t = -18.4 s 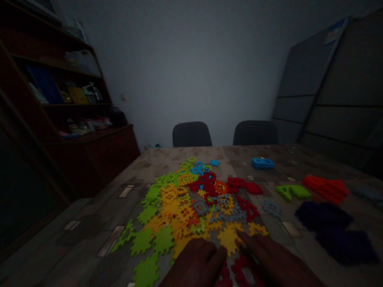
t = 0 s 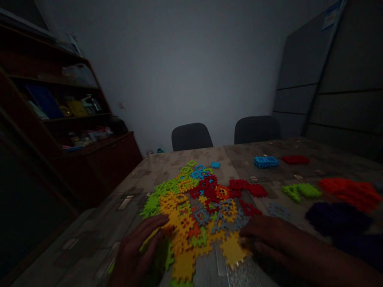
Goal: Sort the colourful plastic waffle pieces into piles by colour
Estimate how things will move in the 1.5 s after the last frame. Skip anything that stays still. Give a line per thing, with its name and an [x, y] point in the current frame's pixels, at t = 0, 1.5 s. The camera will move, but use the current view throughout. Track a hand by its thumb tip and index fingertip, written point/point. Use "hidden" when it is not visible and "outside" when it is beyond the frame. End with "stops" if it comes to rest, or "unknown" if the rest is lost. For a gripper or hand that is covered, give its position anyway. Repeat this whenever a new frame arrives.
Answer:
left hand: [163, 232]/[168, 222] outside/[216, 265]
right hand: [255, 246]/[240, 239] [244, 260]/[234, 258]

